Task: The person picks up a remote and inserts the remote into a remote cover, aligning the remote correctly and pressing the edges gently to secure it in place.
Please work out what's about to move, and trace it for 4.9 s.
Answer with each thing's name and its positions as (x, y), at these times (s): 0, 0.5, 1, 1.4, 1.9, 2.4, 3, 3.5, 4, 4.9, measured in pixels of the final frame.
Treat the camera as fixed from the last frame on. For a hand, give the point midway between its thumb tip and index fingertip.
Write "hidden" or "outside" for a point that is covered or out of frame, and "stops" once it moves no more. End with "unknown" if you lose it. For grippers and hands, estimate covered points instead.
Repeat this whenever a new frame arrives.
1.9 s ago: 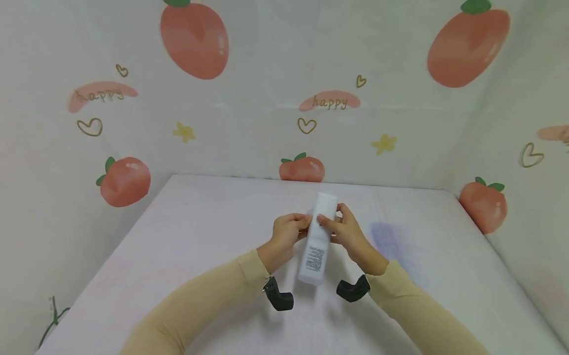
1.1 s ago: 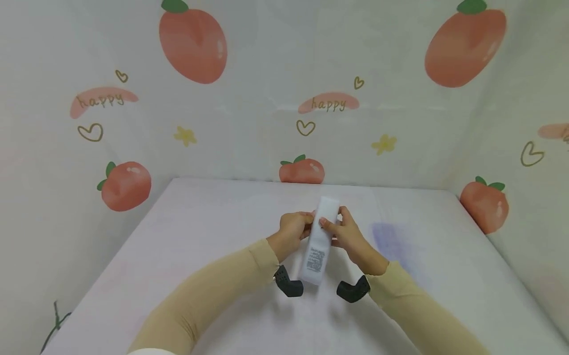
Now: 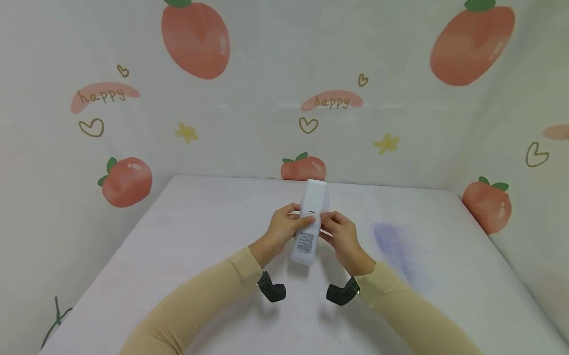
white remote in clear cover: (309, 222) (315, 224) (314, 226) (312, 224) (320, 230) (320, 230) (318, 237) (315, 242) (320, 233) (311, 229)
right hand: (320, 216) (327, 206) (324, 206) (322, 200) (322, 210) (321, 208) (318, 214) (314, 216) (322, 209) (320, 217)

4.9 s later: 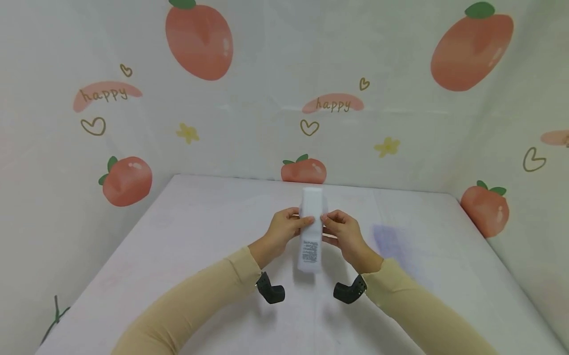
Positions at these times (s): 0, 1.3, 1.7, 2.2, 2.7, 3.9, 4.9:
white remote in clear cover: (311, 230) hidden (331, 221) (316, 228) (318, 230) (311, 239) (316, 246)
left hand: (309, 216) (318, 242) (321, 215) (312, 215) (313, 217) (309, 226) (305, 215)

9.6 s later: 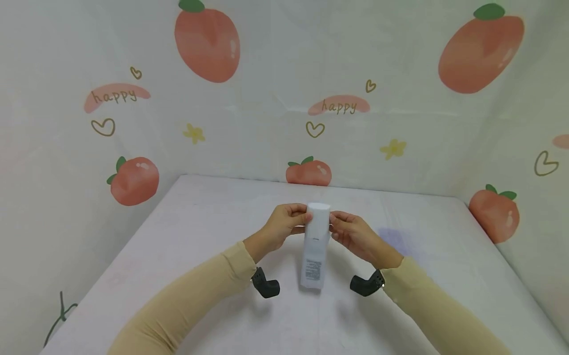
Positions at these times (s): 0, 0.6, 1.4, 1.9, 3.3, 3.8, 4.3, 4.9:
white remote in clear cover: (315, 246) (314, 249) (312, 253) (313, 254) (316, 260) (318, 253) (317, 253) (318, 249)
left hand: (311, 213) (313, 218) (315, 219) (319, 220) (314, 228) (316, 221) (316, 221) (314, 217)
right hand: (325, 219) (327, 223) (328, 229) (328, 234) (332, 226) (330, 220) (329, 219) (332, 209)

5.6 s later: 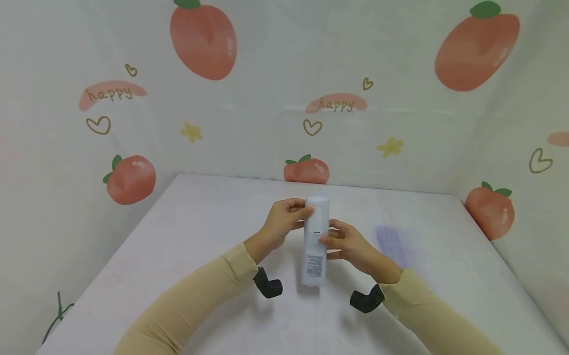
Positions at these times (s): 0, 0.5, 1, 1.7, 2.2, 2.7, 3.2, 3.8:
white remote in clear cover: (315, 241) (317, 233) (317, 223) (316, 225) (318, 221) (319, 232) (317, 241) (316, 243)
left hand: (311, 208) (312, 226) (309, 225) (307, 222) (314, 222) (315, 234) (313, 243) (313, 245)
right hand: (317, 233) (320, 228) (324, 224) (319, 224) (321, 222) (321, 231) (320, 242) (319, 244)

